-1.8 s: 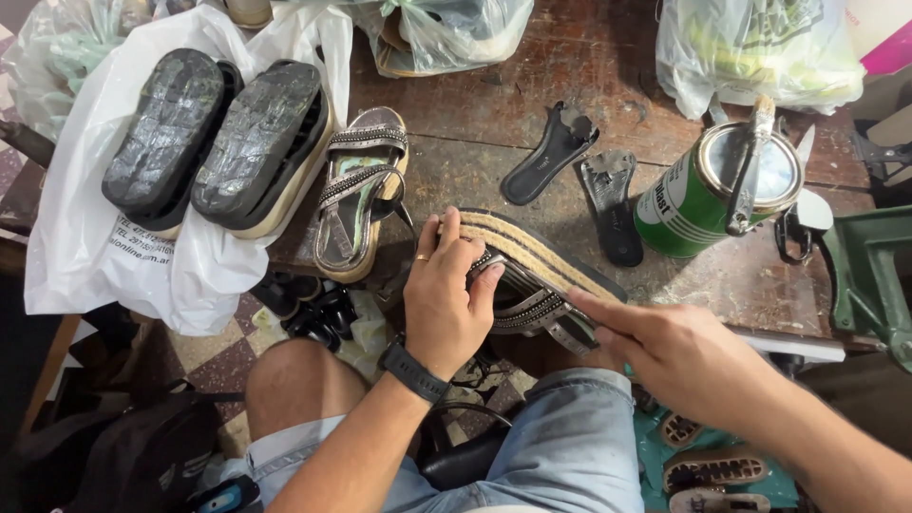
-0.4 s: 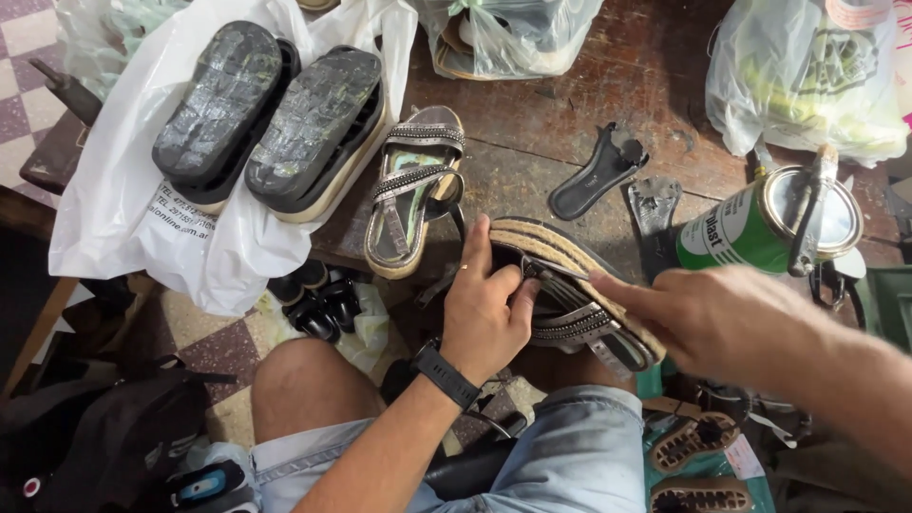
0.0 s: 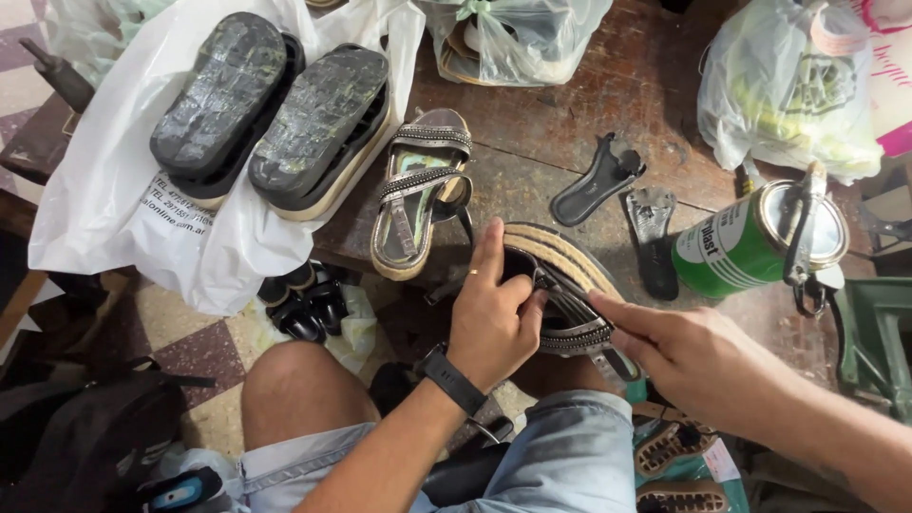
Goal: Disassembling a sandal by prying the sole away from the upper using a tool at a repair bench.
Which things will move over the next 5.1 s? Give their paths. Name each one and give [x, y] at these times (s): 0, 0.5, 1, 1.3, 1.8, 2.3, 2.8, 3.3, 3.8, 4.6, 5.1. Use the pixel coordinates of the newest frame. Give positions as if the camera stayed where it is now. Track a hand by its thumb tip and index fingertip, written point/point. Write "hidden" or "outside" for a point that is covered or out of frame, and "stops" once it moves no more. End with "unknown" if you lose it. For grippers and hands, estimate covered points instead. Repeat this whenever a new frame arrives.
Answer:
strappy sandal with rope platform sole: [559, 289] [564, 293] [570, 293] [574, 303] [546, 314] [587, 319] [602, 349] [601, 444] outside outside outside
screwdriver with black and orange handle: [577, 292] [579, 280] [567, 271] [615, 283] [612, 236] [641, 267] stops
left hand: [540, 290]/[521, 307] [532, 302]/[514, 317] [531, 306]/[508, 318] [529, 299]/[509, 308] [528, 299]/[499, 326] [619, 352]/[622, 264] [608, 375]/[619, 335] outside outside outside outside
right hand: [617, 337]/[590, 301] [652, 337]/[592, 273] [627, 330]/[572, 263] [669, 326]/[615, 272] [631, 289]/[631, 248] [592, 322]/[610, 263] [613, 388]/[592, 340] outside outside outside outside

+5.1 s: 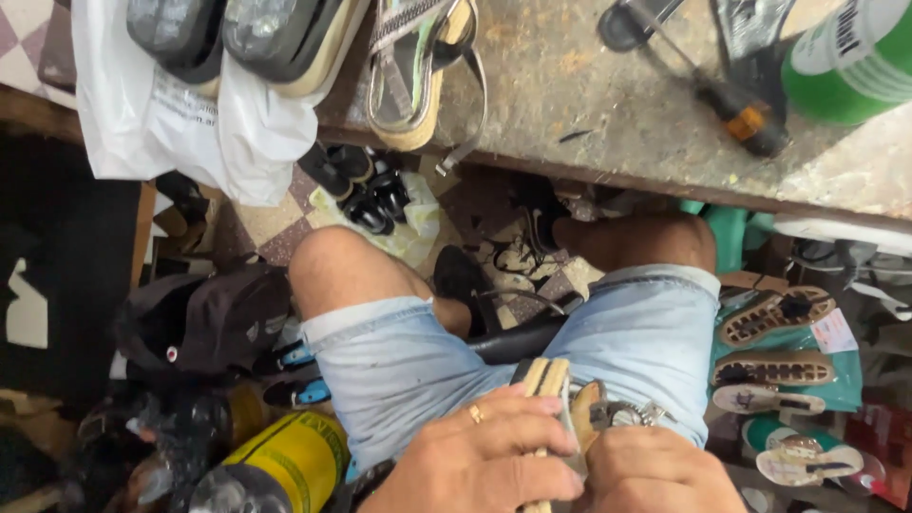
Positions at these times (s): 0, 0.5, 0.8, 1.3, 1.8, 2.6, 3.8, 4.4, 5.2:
strappy sandal with rope platform sole: [567, 420] [563, 430] [567, 433] [545, 450] [631, 383] [619, 382] [572, 398] [591, 405] [579, 404]
left hand: [552, 503]/[569, 495] [534, 484]/[568, 466] outside/[581, 459] outside/[550, 484] [617, 260]/[607, 90] [625, 297]/[629, 238] [629, 299]/[606, 238] [633, 313]/[641, 248] [615, 299]/[626, 246]
right hand: [602, 512]/outside outside/[565, 503] outside outside [641, 298]/[635, 252] [644, 298]/[625, 298] [583, 419]/[619, 352] [628, 414]/[636, 371] [624, 415]/[615, 394]

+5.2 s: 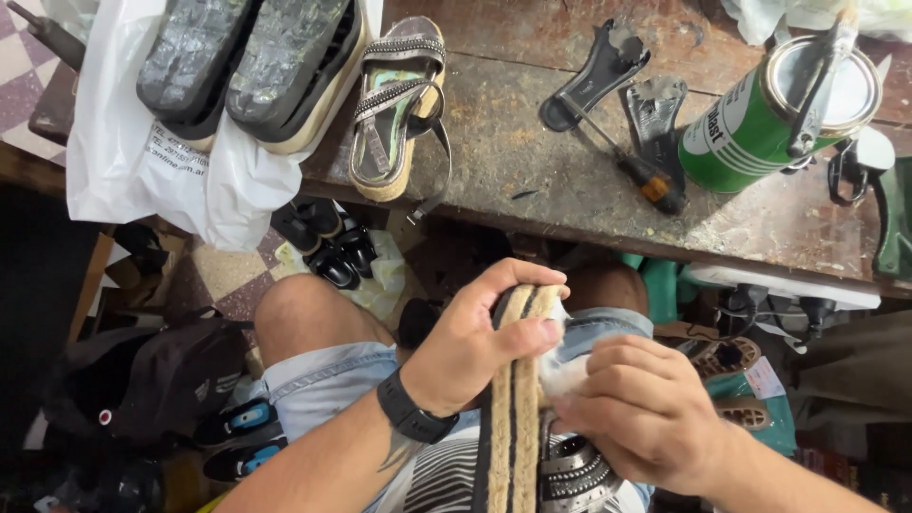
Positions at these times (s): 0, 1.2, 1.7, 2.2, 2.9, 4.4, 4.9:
strappy sandal with rope platform sole: [530, 413] [433, 310] [517, 346] [540, 158] [503, 31] stops
strappy sandal with rope platform sole: [395, 108] [395, 108] [395, 108] [395, 108] [400, 133] [451, 123] [468, 125]
screwdriver with black and orange handle: [634, 167] [634, 167] [634, 167] [634, 167] [634, 167] [514, 188] [527, 185]
left hand: [557, 327]/[564, 285] [449, 336]/[443, 241] [502, 333]/[544, 279] [485, 138]/[525, 139] [423, 193]/[399, 136] [452, 128]/[421, 155] [476, 138]/[438, 166]
right hand: [568, 424]/[561, 409] [745, 452]/[727, 396] [487, 303]/[479, 198] [523, 248]/[588, 161] [496, 166]/[520, 110] [538, 256]/[527, 197] [550, 252]/[533, 191]

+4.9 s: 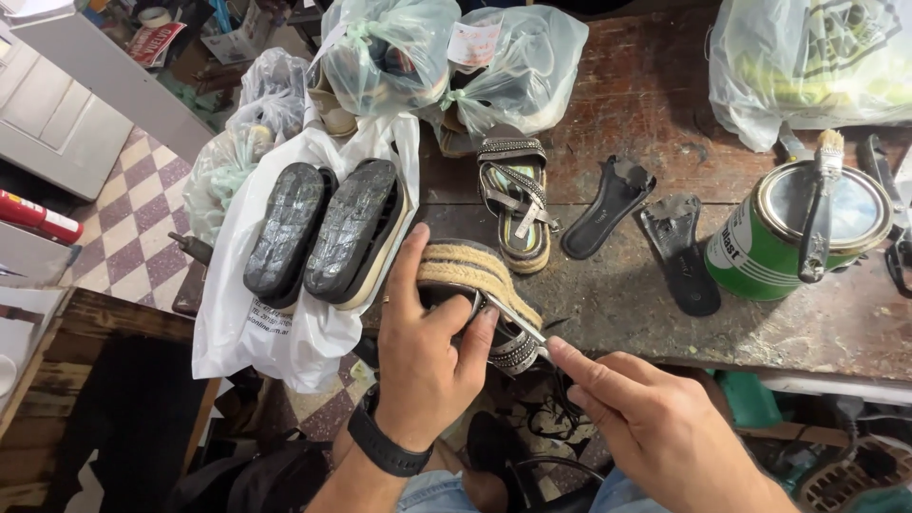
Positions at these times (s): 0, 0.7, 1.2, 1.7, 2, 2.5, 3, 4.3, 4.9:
strappy sandal with rope platform sole: [482, 299] [500, 281] [499, 285] [494, 278] [489, 289] [497, 298] [487, 298] [507, 309] [499, 312]
screwdriver with black and orange handle: [542, 342] [563, 306] [548, 292] [597, 306] [598, 293] [555, 332] [549, 339] [551, 327] [532, 299]
left hand: [489, 309]/[462, 332] [508, 296]/[475, 318] [500, 299]/[468, 325] [497, 289]/[459, 301] [496, 289]/[459, 307] [524, 304]/[490, 200] [475, 237]/[509, 228] [511, 247]/[536, 262] [500, 253]/[527, 266]
right hand: [578, 397]/[552, 341] [593, 348]/[571, 305] [595, 335]/[561, 291] [624, 360]/[615, 313] [624, 347]/[617, 290] [593, 386]/[575, 330] [600, 390]/[568, 333] [611, 385]/[563, 322] [638, 315]/[554, 291]

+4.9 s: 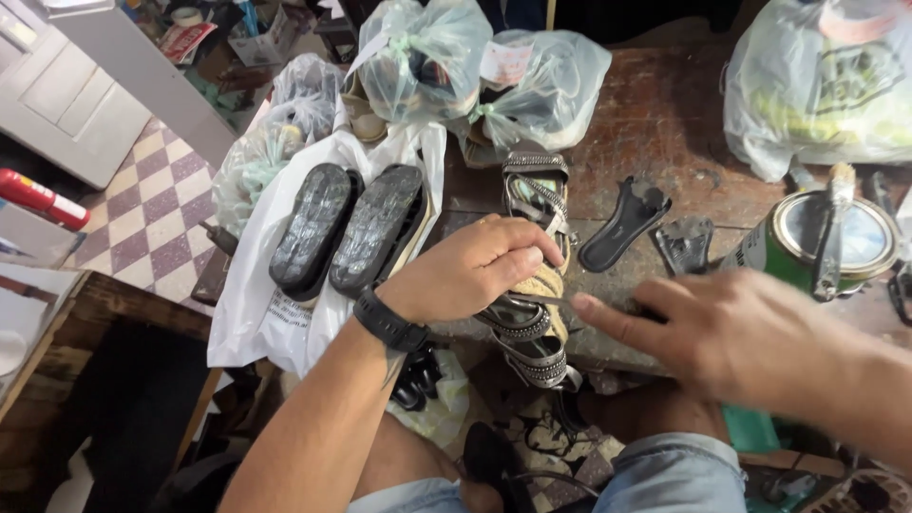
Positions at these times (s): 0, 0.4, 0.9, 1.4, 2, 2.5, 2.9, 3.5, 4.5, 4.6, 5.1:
strappy sandal with rope platform sole: [529, 313] [524, 312] [535, 316] [545, 317] [557, 308] [554, 510] outside outside outside outside outside
screwdriver with black and orange handle: [561, 302] [611, 337] [590, 330] [619, 321] [662, 310] stops
left hand: [536, 256]/[558, 271] [535, 248]/[562, 265] [557, 257]/[576, 277] [574, 263]/[592, 283] [576, 254]/[595, 226] [556, 409]/[595, 398] [549, 417]/[590, 421] [563, 426]/[597, 431] [560, 429]/[584, 439] [559, 430]/[583, 439] [545, 415]/[573, 372]
right hand: [659, 325]/[582, 297] [658, 412]/[626, 338] [648, 393]/[600, 325] [740, 357]/[642, 314] [560, 326]/[599, 252] [573, 476]/[584, 413] [570, 487]/[574, 423] [590, 484]/[604, 484] [573, 490]/[595, 492] [579, 506]/[595, 496] outside/[560, 441]

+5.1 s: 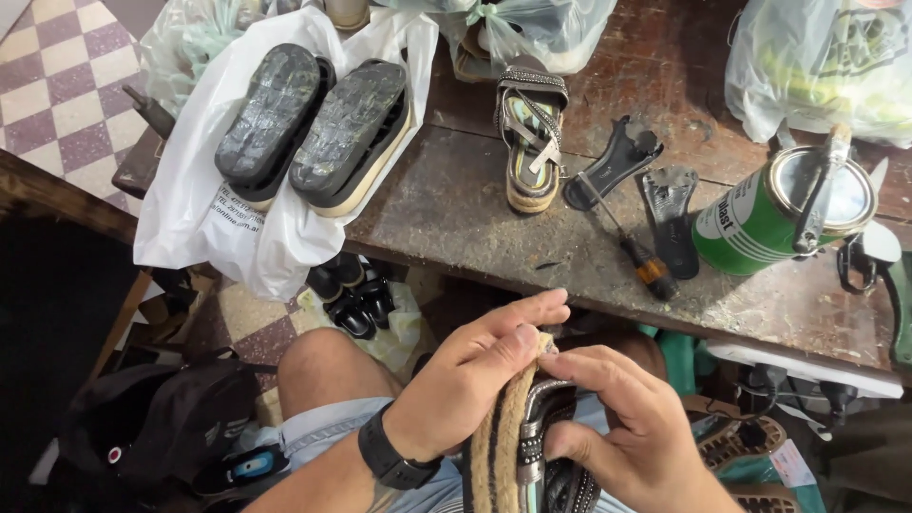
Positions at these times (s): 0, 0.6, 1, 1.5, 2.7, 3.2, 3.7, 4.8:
strappy sandal with rope platform sole: [522, 435] [519, 454] [515, 448] [511, 450] [569, 437] [519, 459] [510, 464] [497, 476]
left hand: [532, 334]/[562, 296] [546, 349]/[568, 358] [529, 346]/[555, 356] [546, 344]/[554, 353] [585, 432]/[602, 373] [536, 374]/[544, 352] [551, 368]/[549, 359] [520, 400]/[496, 352]
right hand: [548, 450]/[543, 360] [536, 432]/[555, 414] [564, 471]/[581, 452] [529, 497]/[538, 414] [597, 487]/[618, 459] [586, 471]/[556, 434] [531, 488]/[530, 436] outside/[508, 466]

